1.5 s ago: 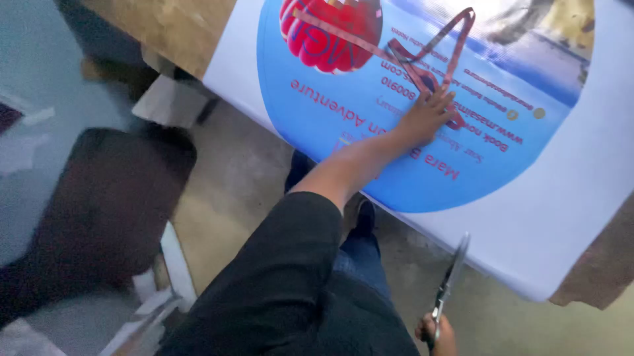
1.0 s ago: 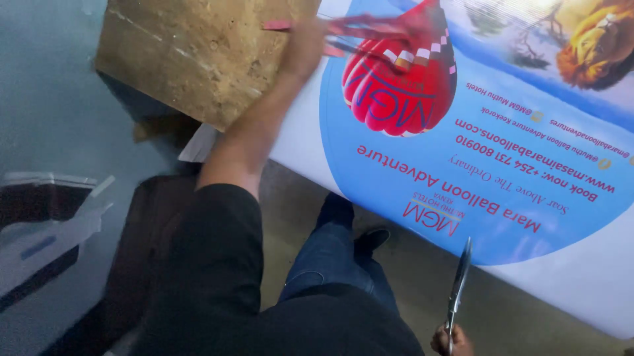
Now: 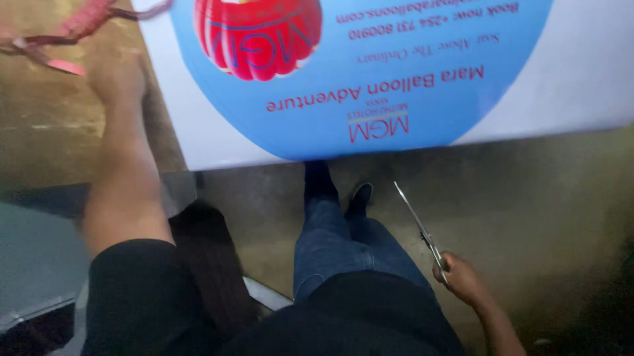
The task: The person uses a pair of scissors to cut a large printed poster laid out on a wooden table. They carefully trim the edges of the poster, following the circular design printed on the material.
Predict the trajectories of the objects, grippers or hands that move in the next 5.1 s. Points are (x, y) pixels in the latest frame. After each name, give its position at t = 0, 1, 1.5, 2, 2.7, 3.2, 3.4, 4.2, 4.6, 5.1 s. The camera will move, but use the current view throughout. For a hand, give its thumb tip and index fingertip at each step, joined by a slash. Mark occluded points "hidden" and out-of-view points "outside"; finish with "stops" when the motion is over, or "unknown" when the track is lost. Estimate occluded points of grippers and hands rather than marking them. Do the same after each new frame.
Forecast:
large metal scissors: (426, 238) (424, 269) (424, 267) (408, 261) (399, 252) (397, 237) (392, 240) (393, 229) (393, 223) (394, 215)
large white poster with blue circular print: (381, 54) (381, 54) (378, 128) (408, 177) (416, 206) (413, 202) (421, 163) (449, 119) (459, 127) (438, 149)
left hand: (124, 58)/(93, 36) (350, 145)/(350, 133) (355, 147)/(351, 147) (377, 215)/(373, 215) (378, 231)/(376, 229) (376, 232)/(373, 229) (373, 234)/(369, 234) (378, 242)/(378, 250) (382, 246)/(388, 252) (384, 245)/(386, 243)
right hand: (438, 271)/(438, 274) (427, 299)/(425, 301) (428, 296)/(425, 297) (413, 284)/(412, 288) (393, 278)/(398, 284) (391, 266)/(394, 268) (384, 267)/(390, 270) (385, 255)/(391, 258) (387, 253)/(389, 254) (385, 241)/(393, 245)

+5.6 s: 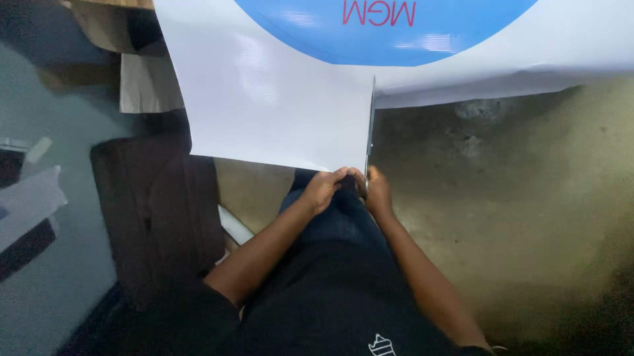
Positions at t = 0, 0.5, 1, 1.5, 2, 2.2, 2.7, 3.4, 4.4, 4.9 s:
large metal scissors: (371, 138) (373, 130) (373, 130) (372, 131) (371, 130) (372, 129) (371, 130) (373, 131) (420, 67) (423, 68)
large white poster with blue circular print: (367, 44) (359, 55) (358, 57) (359, 58) (358, 59) (358, 59) (358, 60) (356, 61) outside (445, 5)
left hand: (351, 169)/(353, 169) (349, 168)/(347, 161) (349, 169)/(347, 162) (348, 170)/(346, 163) (347, 171)/(345, 165) (346, 170)/(345, 164) (345, 169)/(345, 164) (340, 171)/(339, 167) (350, 178)/(348, 176) (354, 172)/(348, 168)
right hand: (352, 169)/(363, 181) (351, 160)/(361, 171) (353, 159)/(361, 171) (352, 160)/(361, 171) (351, 158)/(361, 170) (351, 157)/(360, 168) (350, 156)/(358, 167) (357, 160)/(364, 166) (449, 84)/(457, 77) (447, 85)/(457, 79)

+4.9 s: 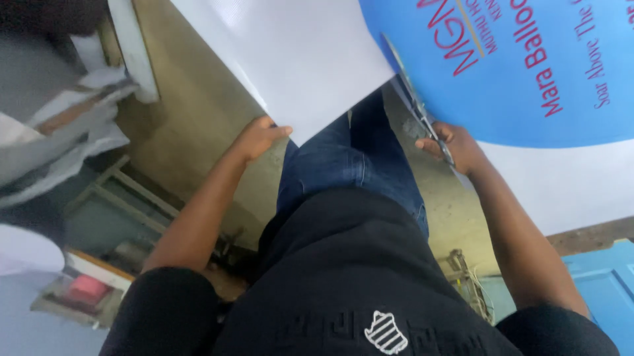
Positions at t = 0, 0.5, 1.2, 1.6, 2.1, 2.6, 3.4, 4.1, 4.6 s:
large metal scissors: (420, 109) (417, 107) (412, 103) (407, 93) (401, 90) (396, 80) (387, 59) (378, 38) (371, 10)
large white poster with blue circular print: (485, 79) (489, 72) (505, 59) (516, 58) (514, 50) (524, 49) (524, 42) (522, 41) (521, 38)
left hand: (291, 135)/(290, 122) (286, 133)/(283, 121) (288, 134)/(287, 125) (291, 135)/(290, 124) (292, 136)/(292, 124) (289, 136)/(288, 126) (283, 136)/(282, 127) (274, 132)/(274, 129) (275, 129)/(274, 132)
right hand: (418, 142)/(428, 142) (416, 141)/(428, 141) (411, 140)/(424, 142) (403, 131)/(415, 132) (397, 129)/(410, 131) (387, 118)/(398, 124) (375, 100)/(384, 108) (363, 92)/(370, 89) (361, 58)/(358, 60)

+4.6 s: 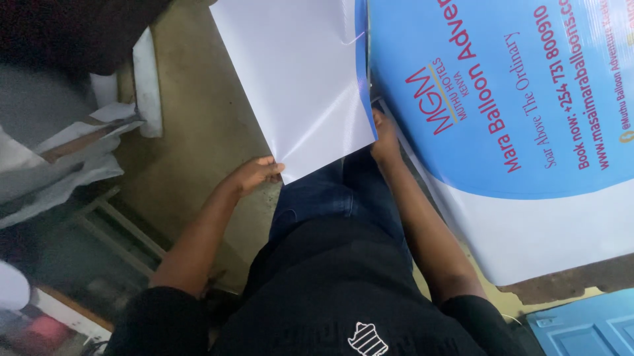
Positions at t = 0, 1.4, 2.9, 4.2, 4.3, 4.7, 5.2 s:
large metal scissors: (371, 79) (361, 49) outside outside outside outside outside
large white poster with blue circular print: (485, 109) (485, 97) (499, 75) (508, 66) (510, 63) (513, 57) (512, 58)
left hand: (282, 166)/(280, 169) (281, 163)/(275, 168) (257, 186)/(257, 189) (242, 194)/(232, 191) (232, 202)/(241, 200) (218, 211)/(217, 212) (221, 200)/(209, 197)
right hand: (361, 114)/(358, 115) (344, 90)/(342, 92) (340, 29)/(337, 32) outside/(333, 7) outside outside outside

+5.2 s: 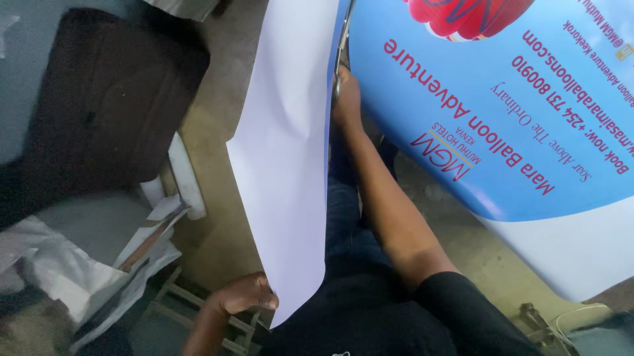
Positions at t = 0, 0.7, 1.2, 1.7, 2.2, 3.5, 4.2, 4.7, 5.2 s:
large metal scissors: (344, 42) (343, 23) (345, 12) (365, 97) (382, 172) (316, 157) (383, 168) (391, 172) (393, 170)
large white poster with blue circular print: (505, 107) (503, 102) (505, 99) (508, 106) (561, 91) (455, 32) (473, 66) (468, 25) (479, 29)
left hand: (279, 301)/(268, 300) (270, 305)/(286, 296) (264, 302)/(282, 293) (236, 291)/(247, 287) (209, 162)/(205, 160) (376, 122)/(370, 127) (384, 137)/(375, 130) (463, 115)/(473, 100) (462, 116)/(499, 95)
right hand: (325, 75)/(321, 71) (309, 65)/(317, 72) (307, 68)/(318, 74) (300, 77)/(312, 83) (382, 202)/(393, 202) (290, 157)/(282, 152) (367, 156)/(366, 146) (375, 161)/(370, 155) (376, 159)/(370, 152)

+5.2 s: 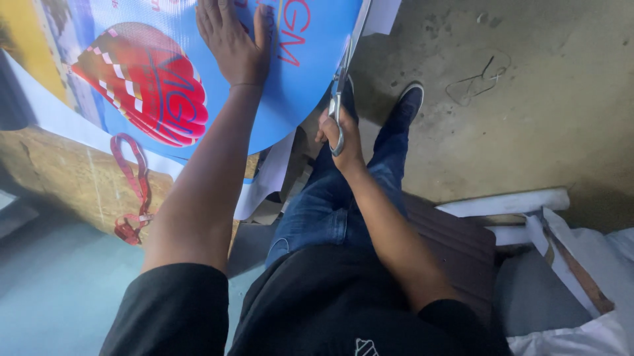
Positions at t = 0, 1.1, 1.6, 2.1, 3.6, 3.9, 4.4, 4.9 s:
large metal scissors: (341, 81) (346, 67) (357, 54) (361, 55) (375, 26) (378, 89) (374, 5) (372, 5)
large white poster with blue circular print: (188, 64) (180, 33) (164, 1) (166, 4) stops
left hand: (262, 9)/outside (266, 11)/outside (269, 13)/outside (271, 14)/outside (274, 14)/outside (272, 13)/outside stops
right hand: (323, 121)/(322, 124) (329, 106)/(328, 112) (340, 98)/(339, 107) (346, 98)/(346, 107) (358, 77)/(360, 86) (381, 130)/(375, 134) (359, 61)/(359, 70) (357, 58)/(358, 74)

